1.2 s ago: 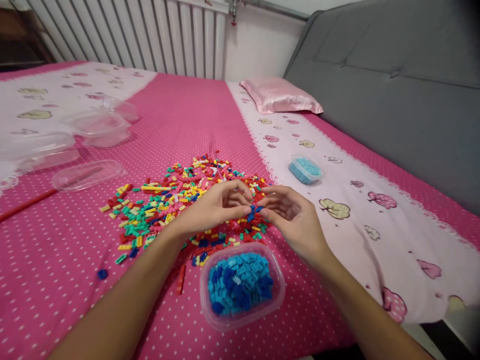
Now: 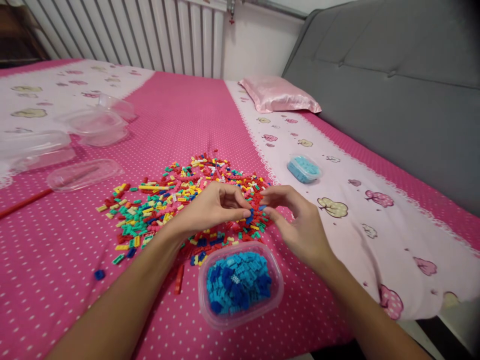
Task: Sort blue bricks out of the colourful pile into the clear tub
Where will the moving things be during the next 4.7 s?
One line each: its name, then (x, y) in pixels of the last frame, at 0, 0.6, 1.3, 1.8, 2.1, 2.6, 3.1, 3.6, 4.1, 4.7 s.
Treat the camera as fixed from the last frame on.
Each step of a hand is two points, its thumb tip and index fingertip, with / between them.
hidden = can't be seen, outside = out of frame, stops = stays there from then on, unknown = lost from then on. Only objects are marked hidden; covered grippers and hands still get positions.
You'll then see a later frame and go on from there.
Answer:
long cluster of dark blue bricks: (250, 216) (252, 199) (255, 201) (257, 205) (252, 196) (205, 165) (173, 151) (185, 158) (232, 188) (244, 195)
left hand: (255, 219)/(247, 213) (254, 197)/(252, 189) (261, 215)/(249, 200) (265, 222)/(252, 205) (257, 205)/(251, 194) (208, 166)/(212, 155) (175, 152)/(176, 143) (186, 160)/(190, 149) (236, 197)/(241, 184) (248, 204)/(249, 189)
right hand: (266, 207)/(261, 196) (257, 204)/(263, 206) (257, 205)/(259, 198) (262, 204)/(260, 199) (260, 202)/(257, 188) (247, 212)/(241, 214) (196, 278)/(193, 271) (197, 244)/(183, 257) (238, 213)/(243, 208) (251, 203)/(253, 194)

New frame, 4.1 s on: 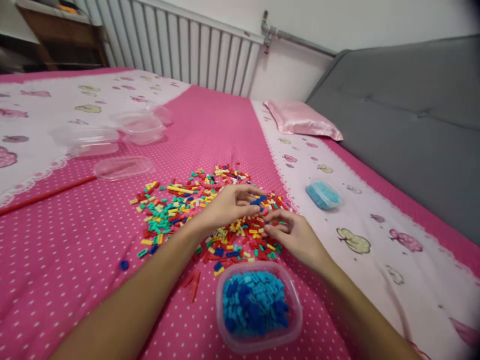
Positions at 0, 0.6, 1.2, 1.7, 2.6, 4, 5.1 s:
long cluster of dark blue bricks: (259, 202) (270, 210) (269, 213) (269, 212) (266, 209) (270, 209) (270, 211)
left hand: (262, 211)/(268, 199) (273, 221)/(274, 205) (272, 225)/(275, 209) (272, 224)/(275, 208) (273, 223)/(272, 204) (278, 216)/(273, 204) (263, 213)/(265, 210)
right hand: (262, 227)/(266, 223) (277, 220)/(280, 212) (276, 219)/(277, 214) (278, 214)/(274, 214) (274, 214)/(272, 216) (275, 220)/(270, 216) (271, 221)/(274, 217)

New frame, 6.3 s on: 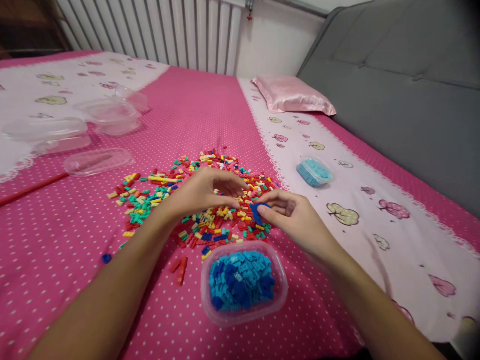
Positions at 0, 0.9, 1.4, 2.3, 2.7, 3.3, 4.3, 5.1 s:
long cluster of dark blue bricks: (258, 212) (228, 286) (223, 282) (225, 279) (222, 269) stops
small cluster of dark blue bricks: hidden hidden hidden hidden hidden hidden (224, 208) (254, 210)
left hand: (243, 206)/(248, 192) (234, 190)/(238, 191) (206, 171)/(209, 172) (205, 171)/(207, 172) (180, 220)/(186, 213) (185, 220)/(192, 217) (222, 216)/(225, 212) (266, 229)/(253, 207)
right hand: (257, 210)/(258, 207) (233, 285)/(231, 302) (233, 281)/(219, 279) (228, 281)/(215, 270) (237, 265)/(229, 256) (240, 239)/(232, 237) (248, 222)/(240, 213) (256, 213)/(256, 210)

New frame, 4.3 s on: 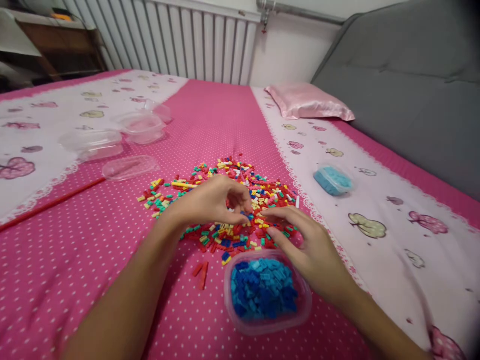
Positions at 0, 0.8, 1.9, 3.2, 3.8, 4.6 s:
small cluster of dark blue bricks: (245, 213) (277, 217) (267, 204) (277, 207) stops
left hand: (243, 221)/(246, 217) (290, 236)/(275, 214) (279, 211)/(262, 202) (285, 222)/(272, 208) (290, 219)/(276, 208) (291, 222)/(285, 204)
right hand: (270, 228)/(261, 219) (278, 220)/(278, 217) (286, 211)/(276, 189) (283, 205)/(281, 205) (282, 207)/(280, 211) (284, 207)/(283, 209)

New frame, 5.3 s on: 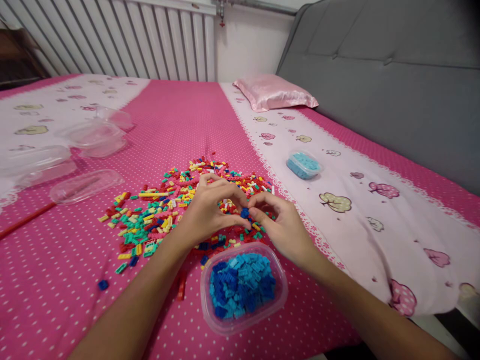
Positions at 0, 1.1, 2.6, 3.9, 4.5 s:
left hand: (259, 226)/(244, 207) (251, 211)/(248, 207) (244, 212)/(245, 205) (237, 217)/(238, 214) (241, 218)/(244, 216)
right hand: (248, 209)/(247, 210) (249, 210)/(250, 211) (245, 212)/(246, 206) (255, 227)/(246, 233) (252, 227)/(249, 227)

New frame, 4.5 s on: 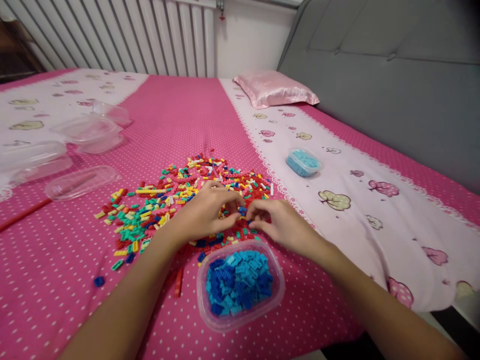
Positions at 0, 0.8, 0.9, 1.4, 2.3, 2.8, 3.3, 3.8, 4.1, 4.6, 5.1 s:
small cluster of dark blue bricks: (242, 211) (246, 212) (246, 212) (247, 213) (248, 207) (248, 201) (247, 205) (245, 202) (244, 202) (243, 202) (244, 207)
left hand: (238, 215)/(241, 214) (244, 217)/(243, 213) (244, 218)/(242, 213) (245, 218)/(241, 214) (247, 214)/(243, 210) (247, 207)/(246, 205) (246, 208)/(247, 205) (249, 208)/(247, 198) (245, 207)/(246, 201) (244, 205)/(238, 201) (239, 208)/(240, 206)
right hand: (250, 225)/(247, 225) (246, 209)/(250, 208) (247, 211)/(248, 207) (250, 211)/(246, 209) (251, 206)/(244, 205) (250, 203)/(250, 199) (249, 203)/(250, 200) (246, 205)/(254, 205) (244, 206)/(253, 206) (244, 207)/(247, 200) (248, 211)/(246, 207)

